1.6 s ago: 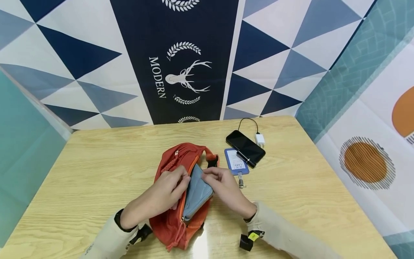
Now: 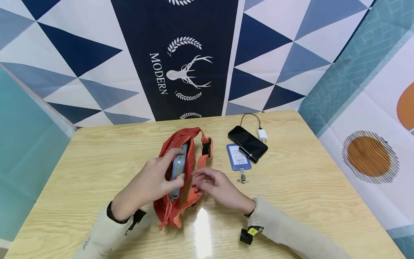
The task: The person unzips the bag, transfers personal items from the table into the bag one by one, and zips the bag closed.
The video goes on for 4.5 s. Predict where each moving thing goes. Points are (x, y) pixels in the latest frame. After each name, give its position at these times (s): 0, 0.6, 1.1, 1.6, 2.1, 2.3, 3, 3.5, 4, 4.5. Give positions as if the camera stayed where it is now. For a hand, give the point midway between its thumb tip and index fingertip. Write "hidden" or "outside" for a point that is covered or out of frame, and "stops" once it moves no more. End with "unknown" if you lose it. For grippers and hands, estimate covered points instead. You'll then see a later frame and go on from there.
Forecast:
red waist bag: (179, 177) (181, 180) (183, 173) (184, 168) (191, 160) (192, 159) (194, 158) (195, 156) (186, 157) (187, 160)
gray-blue zip wallet: (178, 172) (181, 173) (182, 170) (184, 165) (194, 156) (195, 155) (194, 159) (195, 162) (192, 163) (198, 170)
left hand: (191, 166) (193, 167) (194, 165) (195, 163) (199, 165) (199, 164) (194, 169) (193, 165) (191, 163) (199, 171)
right hand: (201, 178) (193, 191) (195, 190) (194, 191) (198, 180) (201, 176) (200, 169) (201, 172) (204, 167) (203, 170)

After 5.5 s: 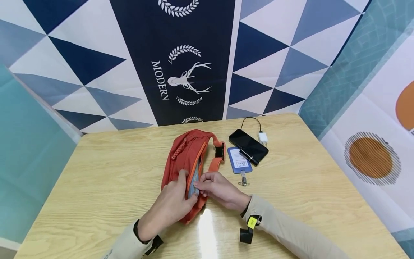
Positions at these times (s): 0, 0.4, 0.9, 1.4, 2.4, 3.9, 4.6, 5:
red waist bag: (186, 169) (186, 167) (196, 161) (198, 163) (200, 161) (183, 160) stops
gray-blue zip wallet: (194, 181) (194, 186) (195, 176) (194, 176) (194, 173) (182, 164) stops
blue ID badge holder: (239, 160) (239, 160) (239, 160) (239, 160) (239, 160) (234, 161) (236, 157) (219, 151)
left hand: (198, 182) (198, 187) (196, 181) (188, 181) (185, 174) (174, 173) (171, 171) (175, 169)
right hand: (203, 186) (201, 188) (203, 185) (202, 188) (199, 183) (247, 173) (246, 146) (239, 141)

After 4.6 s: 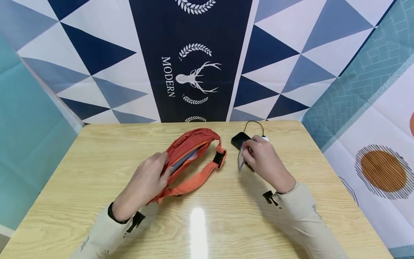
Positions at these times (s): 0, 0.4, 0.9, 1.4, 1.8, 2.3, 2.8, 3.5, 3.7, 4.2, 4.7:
red waist bag: (187, 156) (188, 156) (193, 156) (193, 157) (193, 157) (194, 156) (193, 159) stops
blue ID badge holder: (241, 159) (225, 152) (208, 151) (199, 157) (193, 162) (195, 161) (198, 162) (199, 161) (200, 161) stops
slim black tube with gold band: (250, 166) (250, 166) (250, 166) hidden hidden hidden hidden hidden hidden hidden (233, 181)
left hand: (175, 169) (179, 167) (186, 169) (186, 169) (186, 168) (186, 168) (184, 170) (184, 170) (184, 169) (182, 167) (181, 167)
right hand: (251, 149) (246, 143) (230, 138) (222, 147) (208, 158) (210, 154) (213, 150) (215, 155) (215, 159) (216, 168) (229, 167)

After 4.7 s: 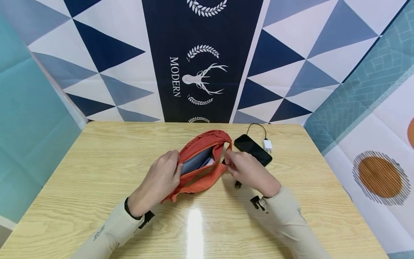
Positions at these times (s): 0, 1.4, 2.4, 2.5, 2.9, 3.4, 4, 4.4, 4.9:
slim black tube with gold band: (239, 181) (225, 150) (203, 162) stops
left hand: (187, 166) (186, 166) (187, 166) (187, 167) (187, 167) (187, 166) (187, 168) (184, 170) (182, 175)
right hand: (233, 167) (230, 149) (214, 158) (216, 157) (220, 159) (223, 160) (187, 192) (186, 188) (186, 182)

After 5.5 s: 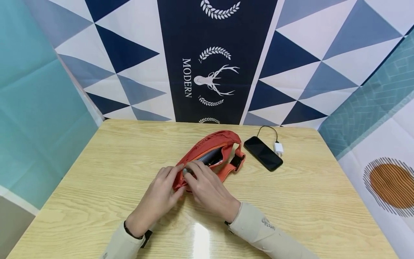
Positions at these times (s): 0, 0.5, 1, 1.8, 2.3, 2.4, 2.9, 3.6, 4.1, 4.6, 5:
red waist bag: (208, 156) (208, 159) (207, 157) (205, 157) (203, 160) (203, 160) (203, 159) (203, 161) (205, 163) (203, 161) (197, 159)
gray-blue zip wallet: (203, 159) (203, 164) (202, 160) (202, 158) (201, 156) (201, 156) (207, 154) (204, 166) (207, 171) (205, 171) (199, 174)
blue ID badge holder: (217, 163) (218, 165) hidden hidden hidden hidden hidden hidden hidden (215, 165) (210, 158)
left hand: (191, 176) (189, 182) (191, 176) (192, 177) (195, 178) (196, 179) (197, 181) (199, 182) (202, 186) (202, 187) (198, 182)
right hand: (195, 178) (197, 176) (197, 173) (204, 167) (205, 167) (205, 166) (203, 170) (203, 192) (202, 198) (207, 189) (208, 182)

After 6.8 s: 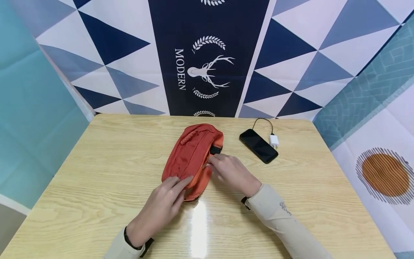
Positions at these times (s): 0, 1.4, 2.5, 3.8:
red waist bag: (191, 158) (194, 159) (197, 162) (199, 164)
left hand: (195, 186) (190, 185) (178, 184) (193, 175)
right hand: (216, 166) (227, 154) (243, 164) (241, 181)

